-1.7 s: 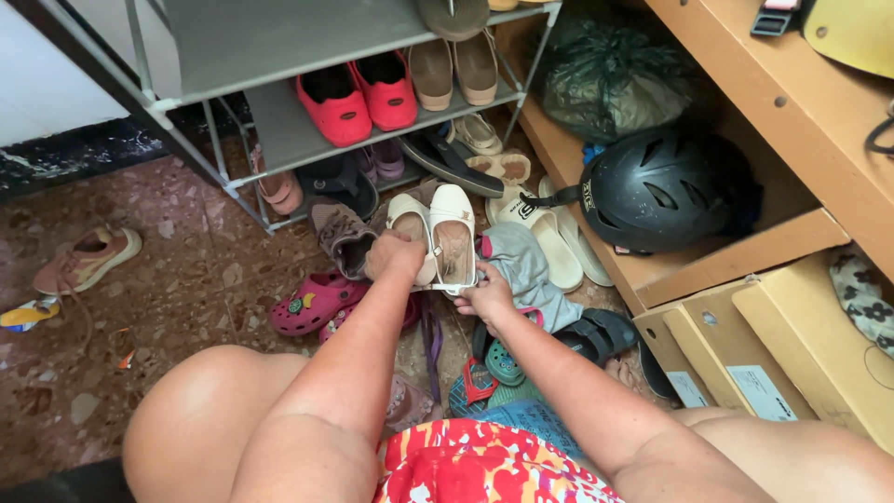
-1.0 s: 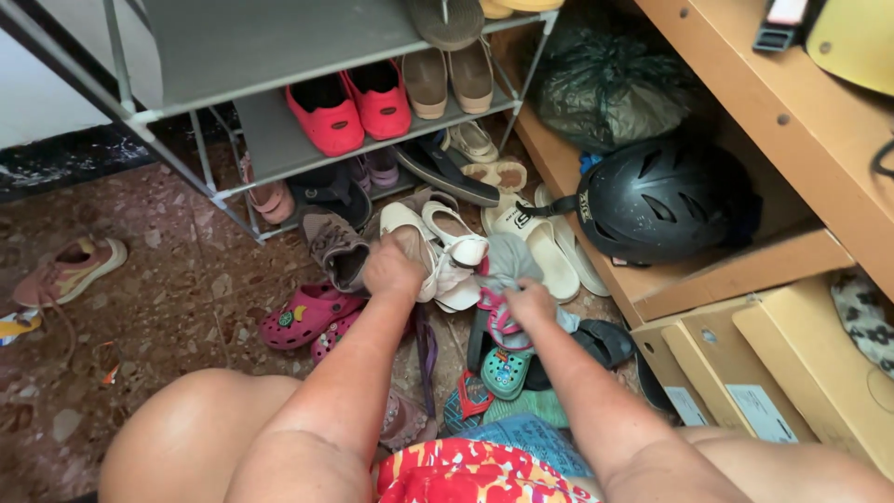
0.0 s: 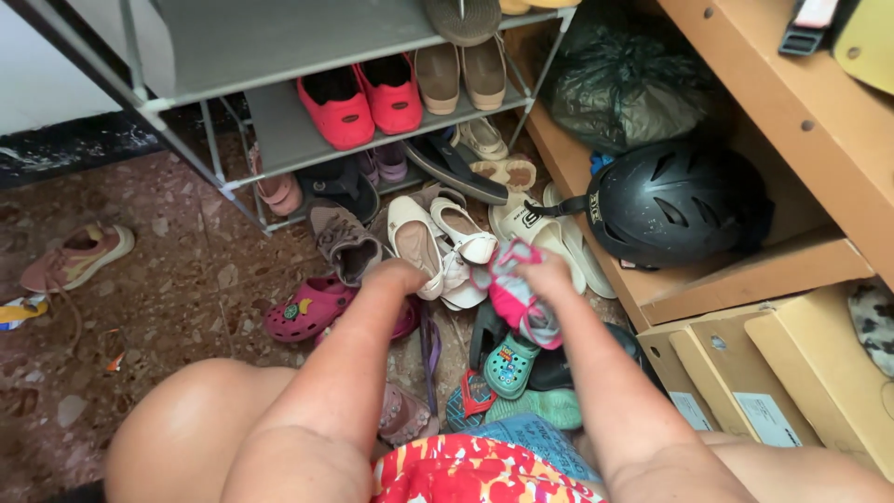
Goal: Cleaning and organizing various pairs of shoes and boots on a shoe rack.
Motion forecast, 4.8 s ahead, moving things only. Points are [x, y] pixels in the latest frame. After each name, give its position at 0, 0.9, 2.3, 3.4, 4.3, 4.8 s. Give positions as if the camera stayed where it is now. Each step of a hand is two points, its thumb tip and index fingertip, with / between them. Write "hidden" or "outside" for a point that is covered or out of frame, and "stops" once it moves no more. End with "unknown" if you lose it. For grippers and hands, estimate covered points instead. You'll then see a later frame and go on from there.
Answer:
white ballet flat with ankle strap: [415, 246] [484, 276] [492, 198] [488, 253] [445, 192] [420, 171]
gray cloth with pink trim: [520, 291] [530, 185] [639, 181] [472, 178] [542, 199] [542, 276]
left hand: [430, 282]/[410, 276] [522, 260]/[529, 237] [480, 144]/[525, 166] [467, 148]/[504, 159] [403, 116]/[459, 131] [385, 133]/[429, 130]
right hand: [515, 270]/[522, 255] [544, 164]/[561, 144] [654, 136]/[685, 126] [480, 200]/[480, 161] [542, 175]/[539, 139] [520, 240]/[499, 210]

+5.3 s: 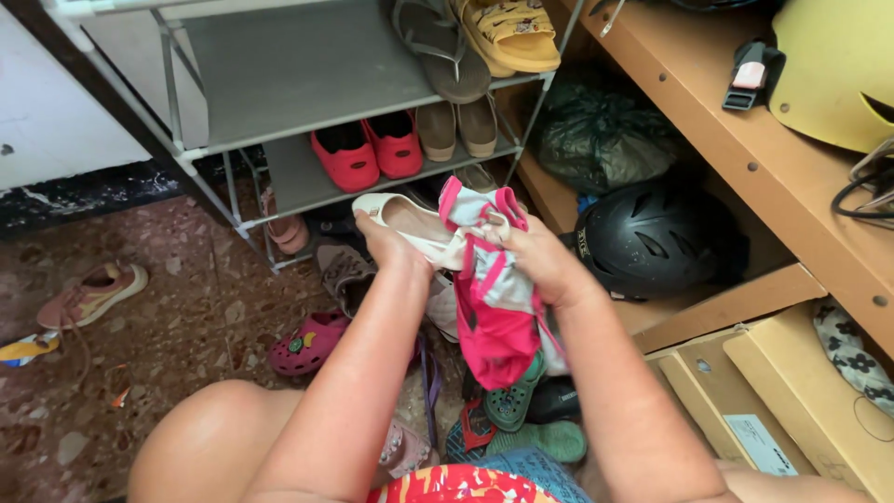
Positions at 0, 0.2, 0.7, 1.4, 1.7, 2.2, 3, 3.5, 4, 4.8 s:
white ballet flat with ankle strap: [409, 226] [459, 236] [404, 220] [436, 200] [450, 219] [460, 215] [449, 219] [490, 195] [435, 200] [454, 212]
gray cloth with pink trim: [493, 284] [499, 260] [545, 272] [538, 286] [516, 319] [509, 322] [509, 322] [509, 322] [503, 321] [519, 248]
left hand: [362, 213]/[400, 206] [402, 195]/[440, 193] [345, 215]/[375, 215] [421, 161]/[389, 161] [403, 176]/[439, 179] [417, 173]/[448, 167] [402, 177]/[436, 168] [443, 192]/[447, 200] [436, 186]/[450, 202] [426, 178]/[472, 189]
right hand: [487, 229]/[469, 218] [499, 225]/[488, 213] [539, 227]/[524, 202] [531, 265]/[522, 245] [513, 284]/[492, 247] [483, 248]/[483, 194] [509, 220]/[490, 252] [498, 241]/[493, 217] [507, 301]/[516, 275] [555, 172]/[545, 170]

